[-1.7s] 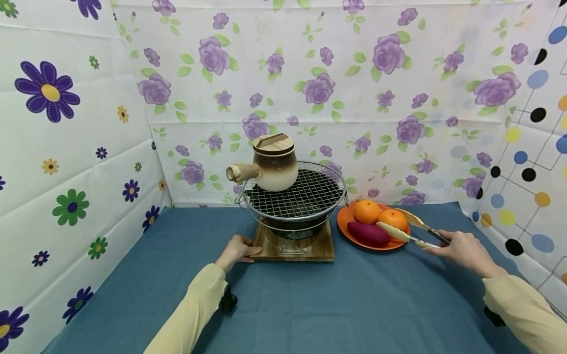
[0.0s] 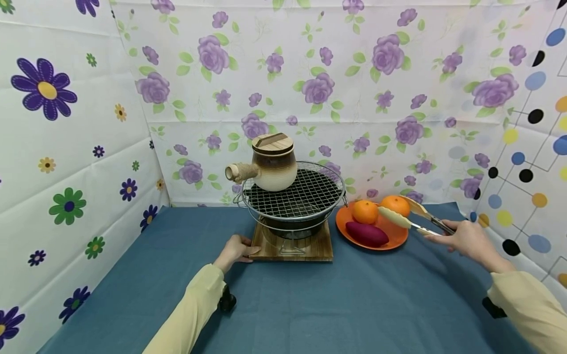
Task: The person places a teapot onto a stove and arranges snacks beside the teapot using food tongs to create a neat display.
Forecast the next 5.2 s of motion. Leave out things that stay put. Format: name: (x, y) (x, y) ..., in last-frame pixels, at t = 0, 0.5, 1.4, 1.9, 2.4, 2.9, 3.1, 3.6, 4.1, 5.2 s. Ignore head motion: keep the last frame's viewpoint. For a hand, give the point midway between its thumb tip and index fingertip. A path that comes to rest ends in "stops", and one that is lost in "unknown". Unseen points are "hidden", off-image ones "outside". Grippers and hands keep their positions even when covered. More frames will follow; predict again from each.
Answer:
metal tongs with cream tips: (420, 219) (419, 214) (414, 199) (405, 190) (395, 182) (379, 177) (372, 175) (360, 170) (351, 170) (338, 168)
orange: (394, 208) (392, 203) (386, 185) (377, 178) (365, 169) (351, 166) (344, 164) (334, 162) (326, 161) (316, 162)
right hand: (425, 228) (424, 224) (420, 207) (412, 198) (398, 192) (382, 188) (375, 188) (363, 184) (353, 181) (343, 181)

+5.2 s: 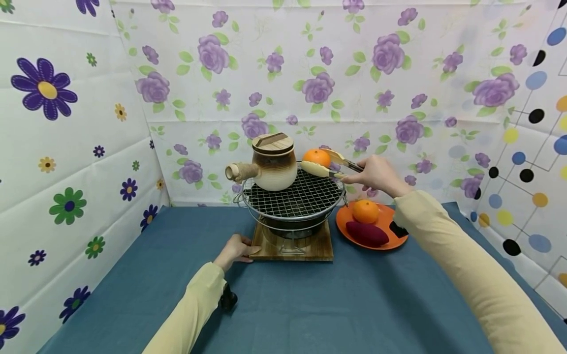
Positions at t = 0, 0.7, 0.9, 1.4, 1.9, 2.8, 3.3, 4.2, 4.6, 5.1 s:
metal tongs with cream tips: (338, 168) (336, 168) (337, 168) (337, 170) (342, 173) (360, 176) (373, 175) (393, 181) (397, 187) (399, 196)
right hand: (343, 181) (341, 182) (340, 182) (342, 184) (350, 187) (366, 191) (375, 189) (398, 196) (400, 198) (409, 209)

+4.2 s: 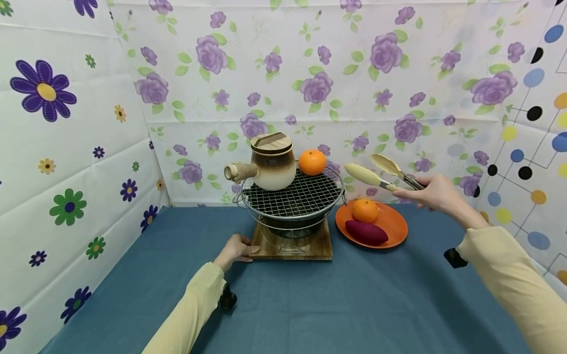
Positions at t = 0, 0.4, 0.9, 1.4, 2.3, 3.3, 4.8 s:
metal tongs with cream tips: (392, 180) (396, 186) (398, 194) (397, 204) (396, 212) (391, 217) (386, 217)
right hand: (396, 194) (399, 197) (408, 207) (405, 216) (399, 223) (394, 228) (386, 226)

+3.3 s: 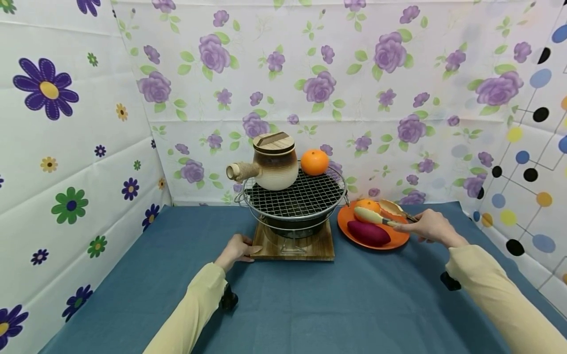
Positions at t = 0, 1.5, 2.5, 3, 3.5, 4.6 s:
metal tongs with cream tips: (394, 218) (388, 218) (390, 215) (394, 209) (398, 205) (400, 193)
orange: (367, 210) (367, 210) (369, 207) (372, 201) (374, 198) (374, 184)
right hand: (396, 229) (389, 227) (390, 223) (395, 220) (401, 219) (404, 202)

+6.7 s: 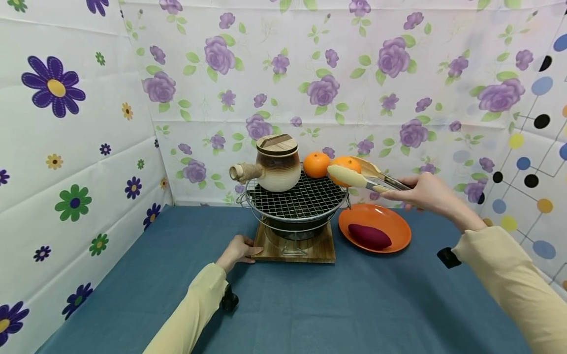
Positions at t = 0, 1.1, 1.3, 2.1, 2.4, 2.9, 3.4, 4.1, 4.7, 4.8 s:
metal tongs with cream tips: (377, 181) (366, 185) (365, 185) (364, 185) (365, 184) (370, 180) (382, 179) (401, 182) (413, 192) (414, 194)
orange: (346, 171) (335, 177) stops
right hand: (381, 190) (370, 194) (369, 194) (368, 196) (369, 194) (374, 190) (385, 185) (406, 189) (421, 198) (423, 200)

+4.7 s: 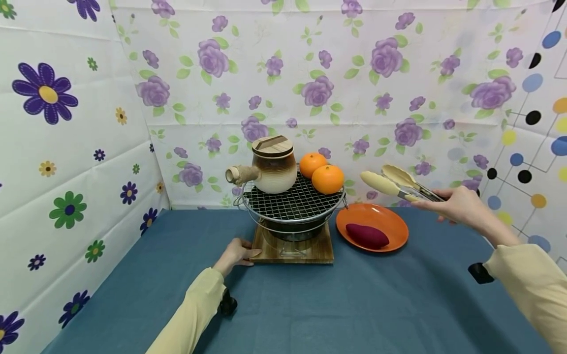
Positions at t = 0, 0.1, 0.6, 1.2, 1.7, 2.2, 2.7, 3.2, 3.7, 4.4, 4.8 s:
metal tongs with cream tips: (408, 191) (410, 192) (413, 198) (409, 210) (406, 218) (402, 226) (400, 232) (398, 237) stops
right hand: (417, 196) (418, 198) (422, 205) (415, 215) (411, 223) (407, 231) (404, 238) (401, 241) stops

